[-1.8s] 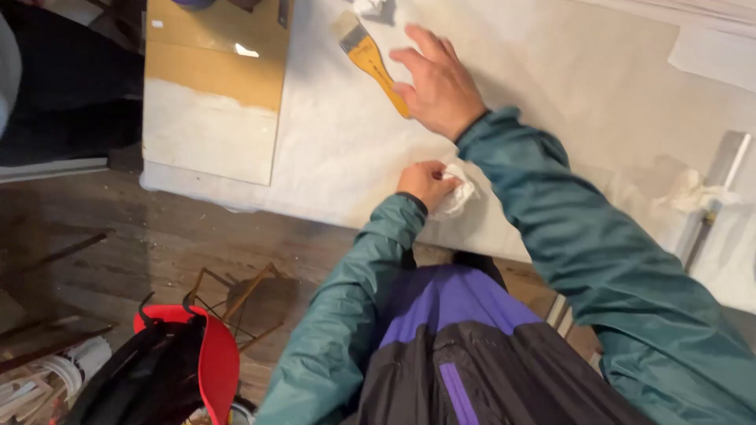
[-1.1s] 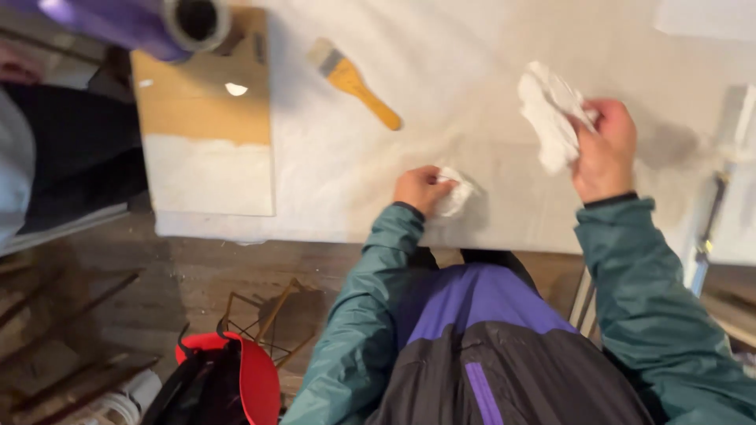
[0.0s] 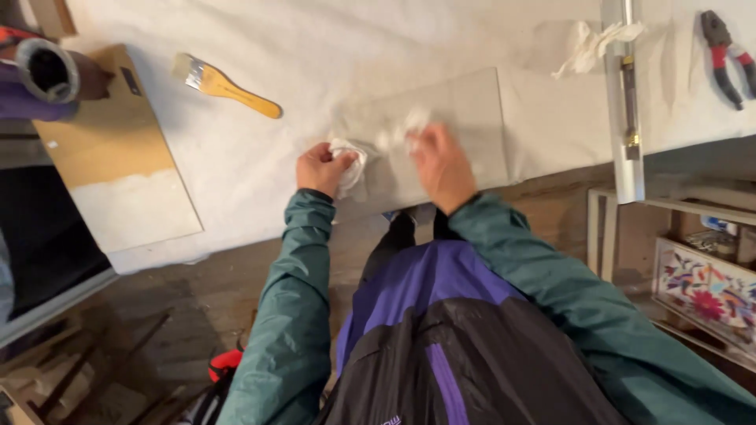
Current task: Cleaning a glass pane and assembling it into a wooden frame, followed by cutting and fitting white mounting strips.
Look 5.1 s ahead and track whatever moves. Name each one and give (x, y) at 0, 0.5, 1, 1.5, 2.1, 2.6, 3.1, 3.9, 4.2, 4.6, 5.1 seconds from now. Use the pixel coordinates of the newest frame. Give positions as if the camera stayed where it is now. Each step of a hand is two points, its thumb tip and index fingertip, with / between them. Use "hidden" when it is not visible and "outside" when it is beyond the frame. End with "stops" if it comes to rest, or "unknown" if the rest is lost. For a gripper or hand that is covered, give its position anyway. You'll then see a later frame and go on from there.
small crumpled white tissue: (350, 164) (353, 166) (360, 163) (360, 164) (364, 163) (354, 158) (354, 159) (352, 158) (352, 153) stops
large crumpled white tissue: (404, 130) (390, 137) (476, 84) (417, 110) (495, 73) (438, 76) (424, 126) (476, 114) (435, 161) (479, 141) (440, 122)
clear glass pane: (425, 144) (423, 147) (434, 142) (430, 142) (438, 140) (427, 135) (426, 136) (424, 135) (426, 127) stops
right hand: (413, 156)/(408, 138) (423, 140)/(414, 129) (484, 101)/(491, 87) (438, 132)/(431, 117) (487, 92)/(494, 79) (454, 105)/(458, 97) (455, 133)/(448, 125) (488, 130)/(488, 118) (460, 168)/(453, 157) (490, 155)/(493, 145) (458, 138)/(456, 130)

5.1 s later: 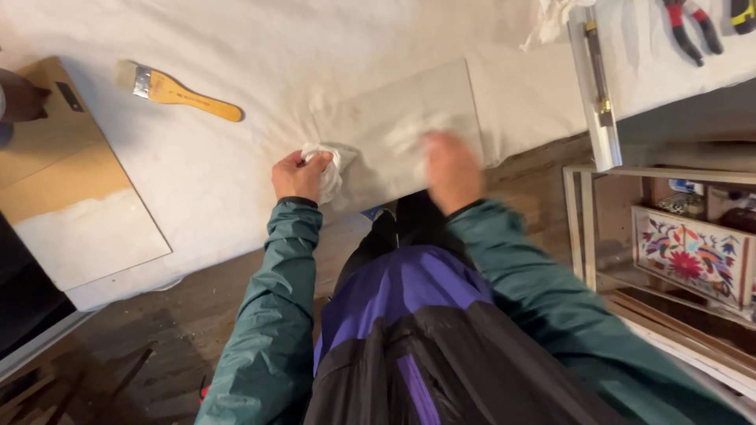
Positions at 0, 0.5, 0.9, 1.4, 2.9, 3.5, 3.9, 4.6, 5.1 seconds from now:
large crumpled white tissue: (412, 136) (406, 178) (406, 177) (466, 99) (410, 75) (419, 97) (456, 67) (446, 89) (395, 113)
right hand: (433, 149)/(430, 140) (428, 185)/(418, 174) (427, 182)/(421, 172) (461, 117)/(461, 108) (415, 98)/(416, 88) (419, 116)/(411, 109) (406, 98)/(408, 92) (435, 85)/(436, 73) (411, 130)/(408, 117)

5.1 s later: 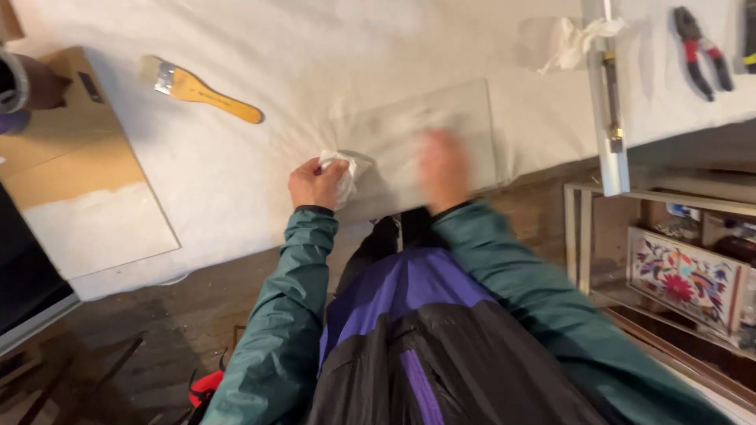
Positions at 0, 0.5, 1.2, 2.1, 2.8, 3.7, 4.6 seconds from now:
small crumpled white tissue: (341, 175) (346, 176) (349, 176) (349, 172) (343, 167) (407, 152) outside
large crumpled white tissue: (413, 132) (402, 194) (397, 197) (454, 103) (462, 75) (604, 203) outside
clear glass pane: (415, 152) (419, 150) (421, 152) (417, 149) (412, 144) (523, 136) outside
left hand: (344, 164)/(337, 165) (344, 165)/(336, 163) (346, 163)/(340, 162) (346, 161)/(339, 162) (341, 158)/(335, 158) (411, 140)/(407, 138) outside
right hand: (428, 150)/(426, 137) (419, 206)/(410, 195) (411, 207)/(405, 200) (458, 123)/(453, 113) (469, 97)/(471, 84) (619, 205)/(611, 188) outside

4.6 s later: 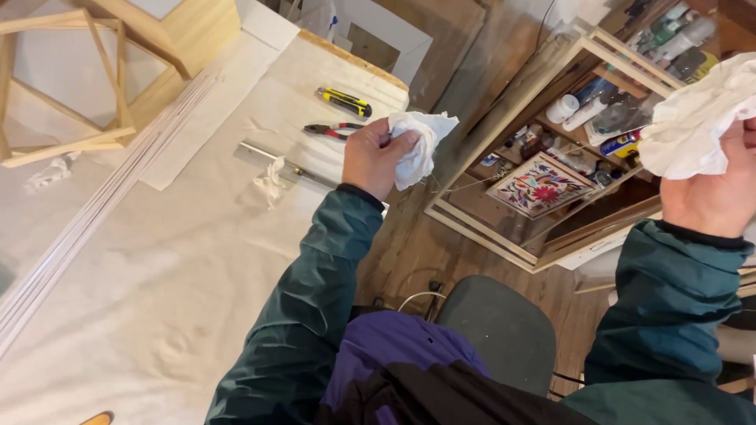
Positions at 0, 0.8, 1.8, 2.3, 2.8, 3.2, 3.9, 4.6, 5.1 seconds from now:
small crumpled white tissue: (418, 144) (370, 168) (243, 298) (194, 249) (149, 164) (131, 146) (218, 371) outside outside
large crumpled white tissue: (699, 118) (615, 85) (312, 165) (378, 151) (452, 90) (451, 91) (463, 101) (269, 212) (245, 229)
clear glass pane: (555, 136) (475, 112) (268, 237) (296, 182) (390, 85) (391, 81) (389, 90) (227, 290) (210, 307)
light wooden picture frame: (61, 85) (61, 85) (61, 85) (61, 85) (55, 156) (73, 154) (104, 265) (173, 350) (173, 350)
left hand: (415, 135)/(415, 127) (358, 159)/(362, 151) (238, 294)/(241, 288) (197, 255)/(188, 245) (108, 162)/(144, 160) (87, 148)/(111, 146) (186, 360)/(199, 354) outside (210, 382)/(179, 374)
right hand: (729, 137)/(725, 128) (635, 72)/(628, 49) (331, 153)/(316, 140) (378, 137)/(372, 137) (465, 94)/(452, 88) (465, 92)/(451, 85) (477, 94)/(469, 95) (265, 201)/(260, 207) (241, 218)/(239, 225)

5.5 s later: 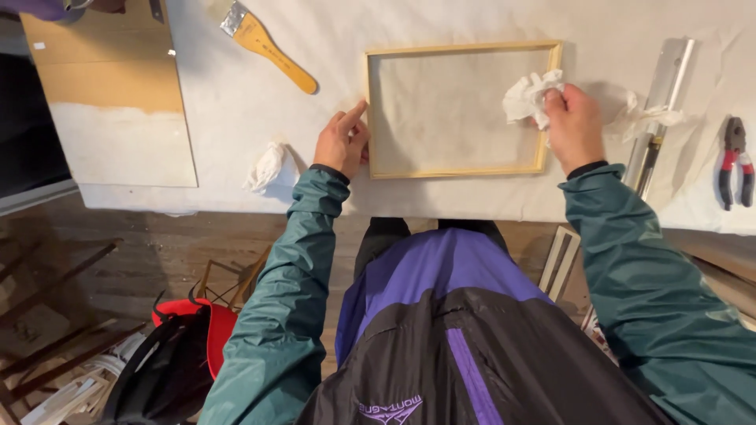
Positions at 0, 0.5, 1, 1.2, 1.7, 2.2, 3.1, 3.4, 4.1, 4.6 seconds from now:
large crumpled white tissue: (533, 97) (685, 78) (582, 88) (532, 134) (580, 125) (615, 157) (587, 132) (532, 119) (511, 176) (550, 153)
clear glass pane: (461, 112) (452, 121) (452, 121) (450, 122) (467, 125) (476, 152) (456, 141) (428, 121) stops
light wooden picture frame: (461, 111) (461, 111) (461, 111) (457, 124) (465, 132) (469, 159) (454, 144) (428, 123) stops
left hand: (364, 133)/(366, 106) (343, 143)/(343, 120) (345, 142)/(348, 127) (353, 148)/(357, 129) (365, 151)/(374, 143) (377, 165)/(389, 158) (352, 164)/(359, 154) (334, 146)/(333, 132) (333, 183)/(328, 162) (320, 161)/(323, 154)
right hand: (547, 93)/(539, 100) (705, 90)/(719, 73) (608, 91)/(610, 102) (533, 138)/(533, 138) (563, 151)/(568, 137) (563, 193)/(584, 159) (562, 160)/(573, 179) (520, 134)/(518, 130) (490, 190)/(506, 179) (521, 171)/(548, 156)

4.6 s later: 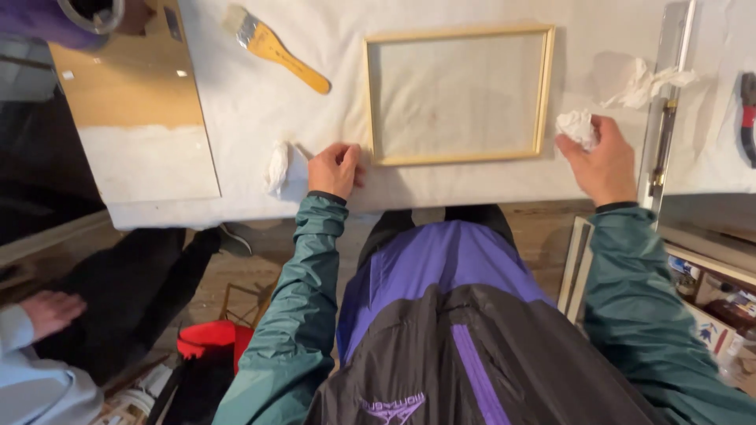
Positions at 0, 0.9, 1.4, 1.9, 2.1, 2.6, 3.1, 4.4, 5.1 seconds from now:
large crumpled white tissue: (576, 128) outside outside outside outside outside hidden hidden hidden
thin white mounting strip: hidden hidden hidden outside (509, 51) (526, 165) (532, 161) (510, 159) (602, 155)
left hand: (354, 147)/(356, 141) (370, 123)/(367, 155) (366, 119)/(364, 151) (350, 136)/(350, 152) (384, 160)/(393, 131) (385, 178)/(389, 173) (364, 176)/(360, 172) (343, 178)/(341, 173) (484, 173)/(490, 166)
right hand: (560, 140)/(587, 122) outside outside outside (520, 67)/(525, 49) (556, 165)/(559, 159) (567, 162)/(570, 154) (531, 161)/(533, 154) (535, 163)/(540, 153)

